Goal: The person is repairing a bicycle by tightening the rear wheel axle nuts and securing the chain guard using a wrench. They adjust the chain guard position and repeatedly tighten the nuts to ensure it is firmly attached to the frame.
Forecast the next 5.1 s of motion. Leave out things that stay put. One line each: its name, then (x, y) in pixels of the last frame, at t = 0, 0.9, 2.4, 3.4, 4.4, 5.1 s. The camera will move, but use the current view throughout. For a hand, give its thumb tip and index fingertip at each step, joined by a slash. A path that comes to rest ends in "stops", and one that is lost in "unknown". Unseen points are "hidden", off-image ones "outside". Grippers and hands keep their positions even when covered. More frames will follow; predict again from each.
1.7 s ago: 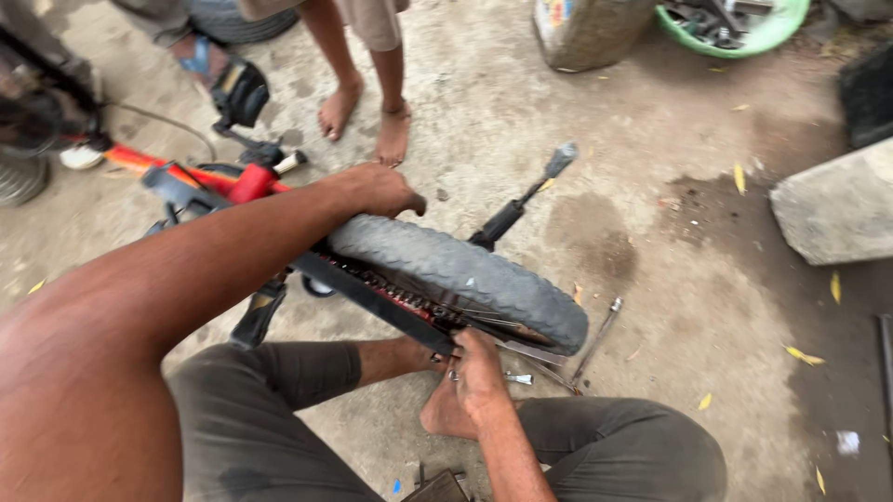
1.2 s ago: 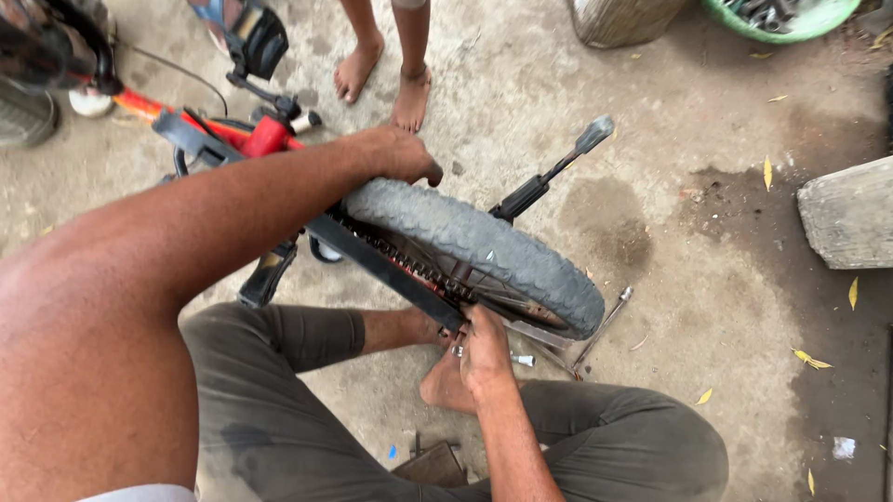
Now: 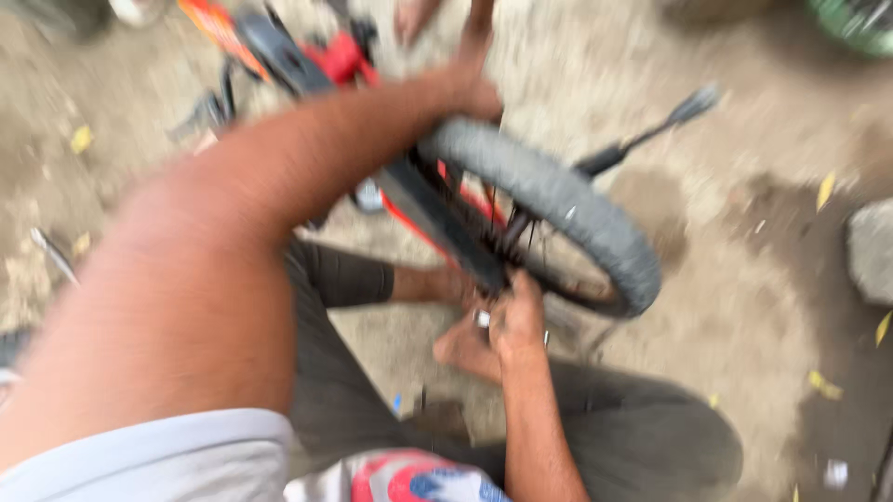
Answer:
red and orange child's bicycle: (405, 146) (418, 137) (398, 133) (398, 134) (409, 109) (398, 142)
black chain guard: (412, 195) (424, 156) (425, 145) (418, 149) (428, 156) (431, 162)
left hand: (493, 123)/(492, 97) (355, 253)/(296, 180) (330, 188)/(307, 187) (227, 96)/(207, 85) (298, 169)/(280, 144) (227, 115)/(211, 111)
right hand: (518, 273)/(503, 268) (519, 277)/(548, 267) (509, 276)/(539, 263) (508, 277)/(537, 265) (510, 266)/(544, 261) (515, 283)/(546, 271)

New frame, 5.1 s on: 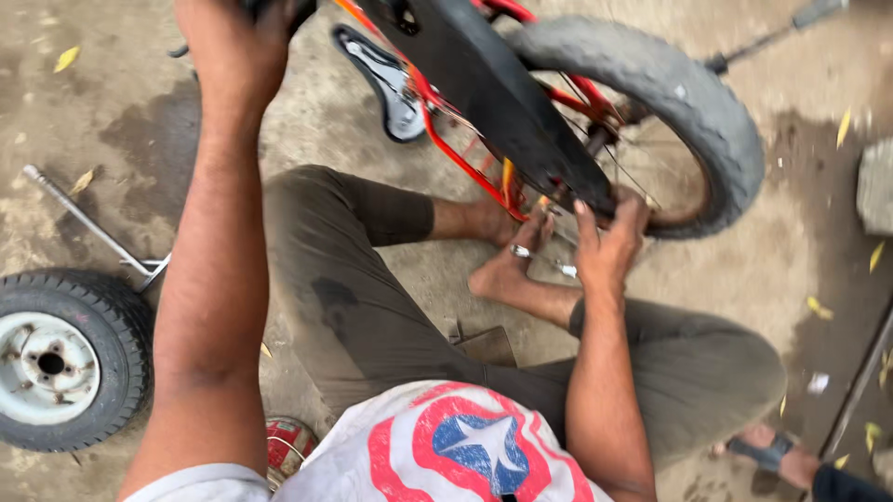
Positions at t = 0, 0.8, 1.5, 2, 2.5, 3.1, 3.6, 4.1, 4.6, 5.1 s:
red and orange child's bicycle: (467, 56) (512, 102) (551, 108) (522, 97) (510, 94) (522, 99) (519, 91) (516, 103) stops
black chain guard: (488, 84) (484, 109) (471, 86) (493, 106) (494, 105) (504, 109) (504, 106) (509, 115) (510, 111) (504, 105)
silver offset ring wrench: (544, 261) (544, 261) (544, 263) (530, 250) (533, 307) (584, 253) (578, 259) (559, 338) (599, 247) (582, 248)
left hand: (314, 7)/(299, 1) (518, 209)/(526, 175) (540, 154)/(564, 129) (523, 205)/(513, 189) (533, 177)/(542, 195) (540, 182)/(537, 202) (539, 180)/(538, 200) (540, 179)/(546, 198) (542, 181)/(537, 198) (542, 179)/(538, 196)
right hand: (580, 207)/(612, 194) (589, 233)/(617, 235) (516, 261)/(533, 225) (528, 250)/(535, 235) (544, 254)/(530, 271) (560, 230)/(563, 234) (549, 249)/(559, 244) (558, 346)/(546, 346) (611, 267)/(629, 269) (583, 259)/(591, 269)

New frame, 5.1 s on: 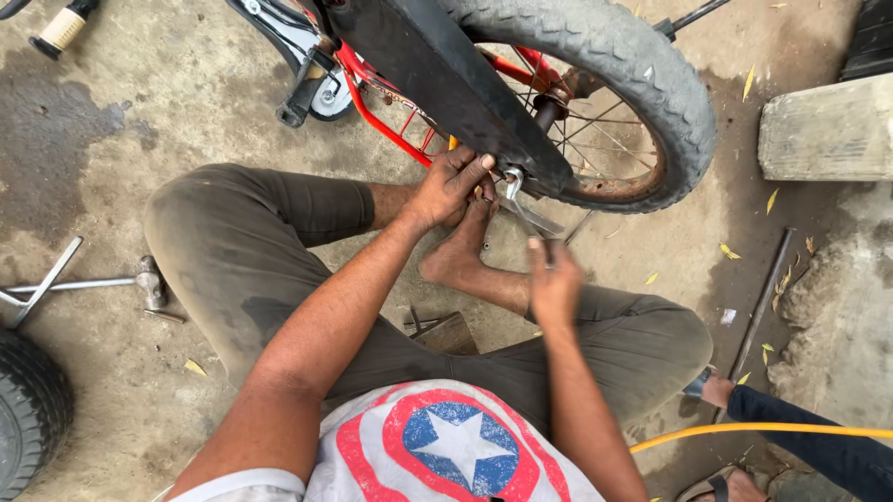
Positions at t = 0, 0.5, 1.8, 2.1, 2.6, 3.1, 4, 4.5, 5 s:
silver offset ring wrench: (533, 226) (481, 191) (574, 238) (584, 231) (573, 235) (559, 233) (450, 179) (573, 194) (547, 229)
left hand: (489, 157)/(486, 174) (476, 163)/(463, 156) (474, 135)/(457, 134) (472, 141)/(465, 128) (469, 154)/(445, 150) (470, 144)/(404, 99) (458, 139)/(416, 84) (421, 110)/(398, 103) (434, 109)/(414, 88)
right hand: (535, 237)/(543, 245) (431, 184)/(445, 161) (655, 282)/(650, 264) (631, 255)/(640, 251) (618, 262)/(624, 256) (573, 259)/(591, 252) (375, 171)/(370, 165) (656, 222)/(628, 236) (557, 265)/(574, 255)

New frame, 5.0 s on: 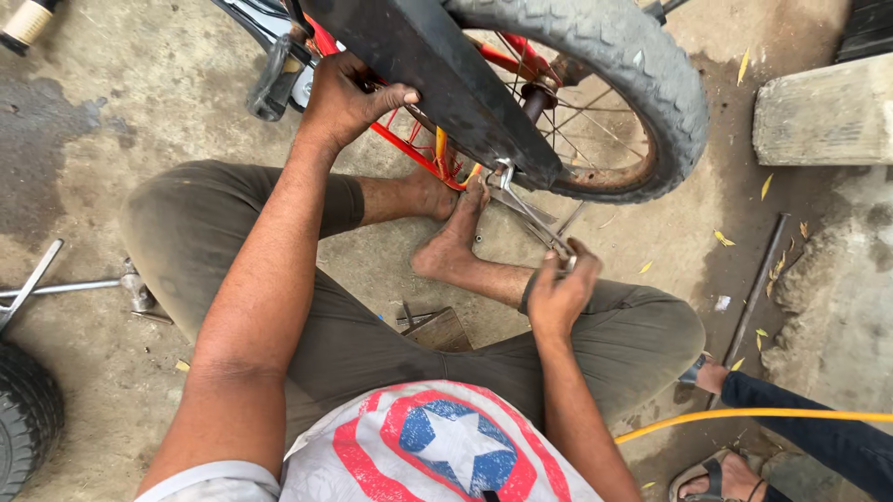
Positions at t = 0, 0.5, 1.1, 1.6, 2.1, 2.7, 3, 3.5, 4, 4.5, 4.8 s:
red and orange child's bicycle: (440, 63) (438, 63) (437, 62) (430, 54) (429, 54) (432, 55) (432, 60) (446, 39) (436, 49) (437, 67) (420, 49)
black chain guard: (433, 72) (428, 71) (423, 68) (415, 56) (406, 56) (417, 65) (425, 73) (438, 47) (427, 52) (445, 77) (420, 54)
silver offset ring wrench: (539, 220) (419, 165) (430, 180) (537, 271) (550, 226) (569, 223) (555, 224) (540, 213) (561, 217) (526, 226) (527, 221)
left hand: (418, 100)/(398, 77) (412, 101)/(398, 79) (408, 103)/(393, 86) (417, 102)/(397, 74) (412, 94)/(393, 82) (414, 90)/(398, 72) (420, 89)/(402, 77) (426, 60)/(405, 61) (422, 70)/(409, 62) (421, 76)/(402, 69) (417, 70)/(392, 79)
right hand: (549, 257)/(567, 246) (331, 168)/(334, 166) (419, 162)/(396, 168) (506, 236)/(513, 236) (508, 202)/(515, 197) (510, 198)/(535, 201) (503, 196)/(536, 210) (509, 186)/(528, 201) (512, 195)/(538, 204) (499, 233)/(540, 230) (492, 204)/(511, 206)

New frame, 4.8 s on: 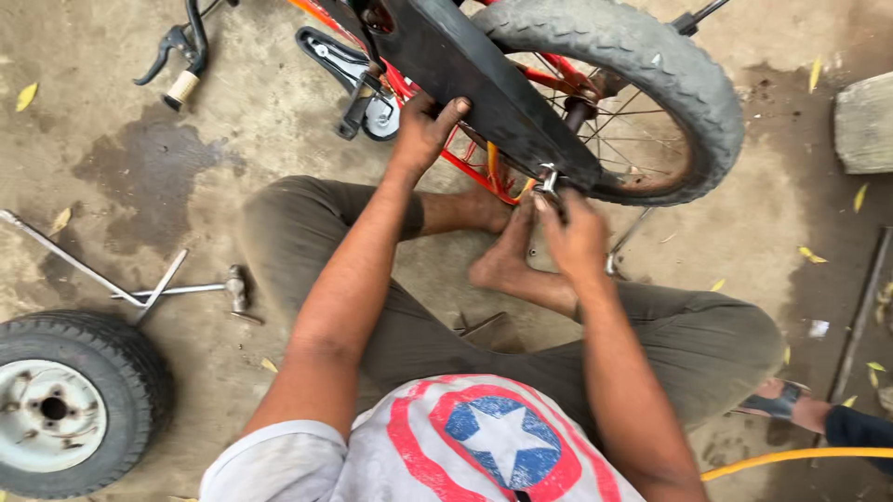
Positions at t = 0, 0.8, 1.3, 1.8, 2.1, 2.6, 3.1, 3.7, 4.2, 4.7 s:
red and orange child's bicycle: (474, 77) (473, 74) (456, 56) (452, 56) (456, 58) (466, 57) (475, 66) (469, 72) (452, 65) (457, 65)
black chain guard: (474, 81) (474, 77) (452, 60) (461, 61) (464, 60) (474, 62) (484, 75) (462, 72) (447, 65) (450, 66)
silver offset ring wrench: (576, 223) (616, 220) (612, 216) (608, 218) (586, 212) (586, 212) (580, 223) (605, 223) (591, 217) (584, 218)
left hand: (471, 94)/(451, 105) (473, 106)/(454, 112) (476, 106)/(461, 106) (477, 102)/(466, 90) (477, 105)/(462, 97) (476, 105)/(452, 110) (476, 103)/(464, 99) (472, 103)/(449, 103) stops
right hand: (542, 209)/(561, 212) (559, 201)/(584, 210) (558, 201)/(580, 204) (560, 190)/(587, 201) (629, 261)/(685, 187) (661, 251)/(705, 203) (557, 221)/(572, 213) (549, 203)/(577, 211) (555, 235)/(589, 212) (558, 234)/(595, 220)

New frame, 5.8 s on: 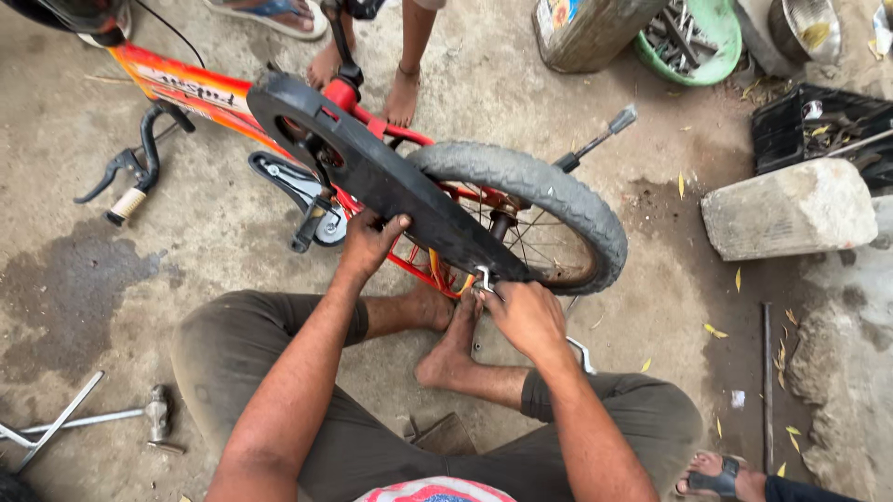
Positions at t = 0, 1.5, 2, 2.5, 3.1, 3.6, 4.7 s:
red and orange child's bicycle: (384, 174) (381, 166) (379, 169) (383, 171) (412, 192) (390, 179) (412, 196)
black chain guard: (384, 181) (390, 178) (388, 181) (388, 181) (403, 195) (387, 185) (406, 201)
right hand: (485, 295)/(501, 302) (528, 331)/(569, 289) (525, 328)/(557, 291) (488, 330)/(516, 314) (502, 306)/(518, 309) (518, 322)/(556, 304) (503, 321)/(521, 320)

